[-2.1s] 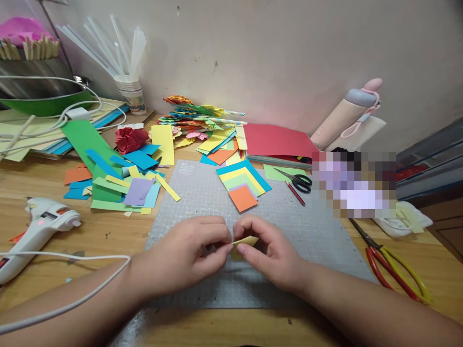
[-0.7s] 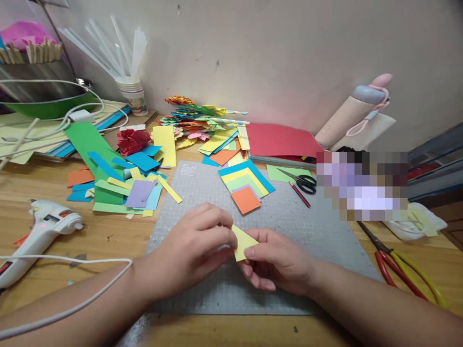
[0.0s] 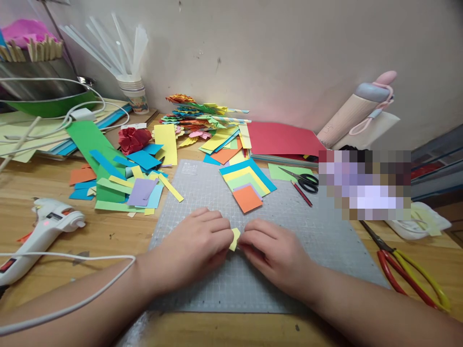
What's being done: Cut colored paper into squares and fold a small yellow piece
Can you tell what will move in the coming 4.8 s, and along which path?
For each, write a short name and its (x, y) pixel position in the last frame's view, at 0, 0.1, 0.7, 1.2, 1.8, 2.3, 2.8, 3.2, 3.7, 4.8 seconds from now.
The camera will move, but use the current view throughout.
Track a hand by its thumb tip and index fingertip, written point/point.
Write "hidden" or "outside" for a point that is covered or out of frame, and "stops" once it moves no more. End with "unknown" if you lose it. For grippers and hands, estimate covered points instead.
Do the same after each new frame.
small folded yellow paper: (235, 238) (234, 241) (230, 246) (230, 243) (228, 241) (232, 243) (230, 243) (229, 239) stops
left hand: (223, 243)/(222, 253) (222, 247)/(223, 256) (223, 254)/(217, 265) (224, 246)/(222, 254) (226, 243)/(219, 249) (222, 242)/(220, 252) (223, 249)/(220, 256) (223, 240)/(220, 250) (224, 236)/(217, 244) (224, 237)/(215, 243)
right hand: (244, 245)/(238, 249) (242, 246)/(238, 251) (239, 252)/(239, 260) (238, 247)/(239, 252) (236, 240)/(237, 246) (241, 249)/(239, 252) (238, 248)/(238, 251) (238, 242)/(239, 247) (237, 236)/(239, 243) (237, 235)/(240, 242)

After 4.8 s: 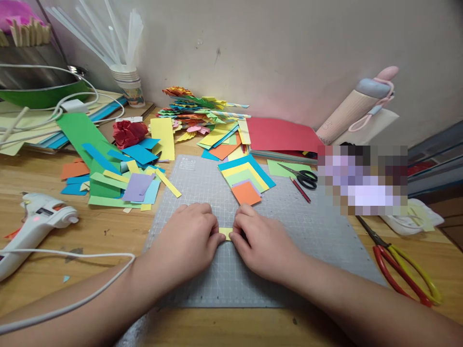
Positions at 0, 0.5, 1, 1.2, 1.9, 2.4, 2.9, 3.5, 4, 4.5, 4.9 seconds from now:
small folded yellow paper: (226, 234) (225, 234) (224, 234) (227, 235) (222, 235) (230, 232) (230, 251) (233, 258) (232, 261) (238, 272) (235, 246)
left hand: (223, 233)/(214, 239) (223, 233)/(220, 235) (210, 227)/(220, 239) (209, 225)/(217, 237) (214, 241)/(218, 240) (228, 233)/(223, 237) (233, 248)/(223, 254) (237, 254)/(225, 257) (238, 254)/(223, 263) (244, 265)/(224, 270) (239, 240)/(230, 250)
right hand: (235, 231)/(239, 238) (235, 231)/(238, 236) (235, 233)/(237, 239) (236, 255)/(226, 249) (232, 240)/(233, 242) (236, 231)/(238, 241) (234, 245)/(238, 256) (232, 252)/(249, 262) (238, 249)/(248, 262) (239, 247)/(251, 266) (242, 234)/(246, 255)

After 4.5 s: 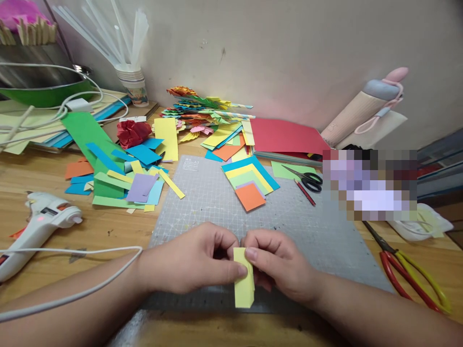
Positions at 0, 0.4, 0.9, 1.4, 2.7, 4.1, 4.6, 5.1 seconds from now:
small folded yellow paper: (244, 278) (241, 250) (241, 249) (251, 272) (251, 271) (246, 241) (241, 238) (243, 234)
left hand: (249, 270)/(229, 275) (244, 244)/(235, 254) (246, 248)/(232, 255) (239, 256)/(237, 260) (242, 263)/(235, 278) (233, 231)/(233, 234) (245, 242)/(233, 252) (241, 239)/(235, 244)
right hand: (244, 252)/(256, 270) (248, 238)/(251, 259) (244, 247)/(255, 270) (277, 274)/(254, 266) (266, 269)/(251, 267) (246, 237)/(257, 254) (246, 242)/(249, 249) (248, 233)/(255, 245)

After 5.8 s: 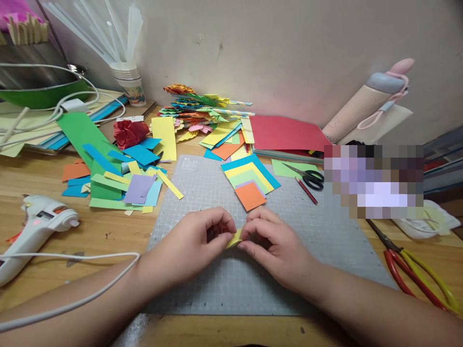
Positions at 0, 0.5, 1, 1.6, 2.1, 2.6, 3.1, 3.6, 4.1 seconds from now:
left hand: (232, 235)/(233, 239) (226, 245)/(224, 254) (228, 247)/(221, 254) (218, 244)/(217, 251) (223, 242)/(219, 248) (227, 242)/(219, 250) (228, 243)/(217, 248) (229, 239)/(218, 248) (229, 243)/(225, 248)
right hand: (242, 243)/(243, 243) (241, 248)/(243, 251) (239, 245)/(242, 253) (240, 243)/(240, 250) (241, 246)/(241, 248) (241, 241)/(242, 247) stops

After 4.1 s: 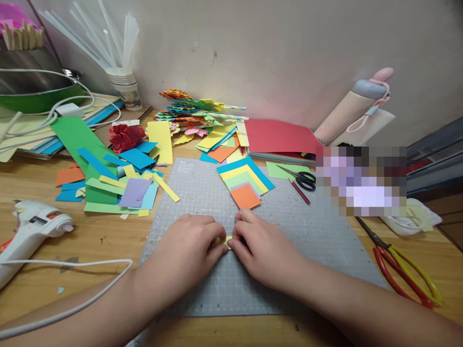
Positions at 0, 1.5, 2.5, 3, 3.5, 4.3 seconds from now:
left hand: (224, 244)/(221, 250) (216, 238)/(221, 243) (219, 244)/(216, 250) (218, 242)/(215, 252) (219, 242)/(215, 250) (217, 239)/(218, 247)
right hand: (234, 239)/(238, 245) (234, 238)/(237, 244) (232, 265)/(224, 256) (228, 266)/(227, 267) (224, 269)/(225, 269) (242, 249)/(255, 264)

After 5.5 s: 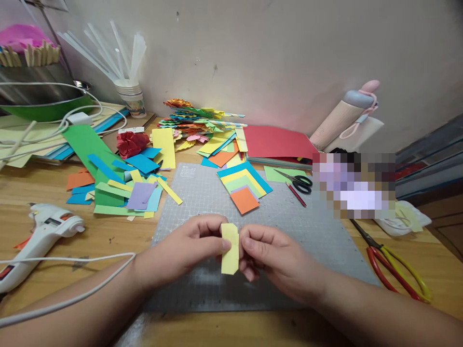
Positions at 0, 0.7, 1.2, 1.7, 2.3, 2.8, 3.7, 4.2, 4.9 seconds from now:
small folded yellow paper: (230, 249) (231, 256) (232, 248) (235, 260) (233, 258) (230, 243) (232, 245) stops
left hand: (235, 247)/(233, 254) (237, 254)/(232, 261) (235, 247)/(233, 258) (240, 244)/(223, 261) (237, 243)/(218, 257) (231, 232)/(218, 247) (229, 234)/(217, 246) (232, 232)/(220, 245) (229, 240)/(223, 244)
right hand: (240, 242)/(242, 260) (234, 246)/(240, 260) (233, 237)/(239, 255) (235, 246)/(245, 265) (230, 252)/(247, 263) (232, 237)/(241, 249) (236, 236)/(248, 247) (236, 232)/(239, 244) (236, 240)/(240, 253)

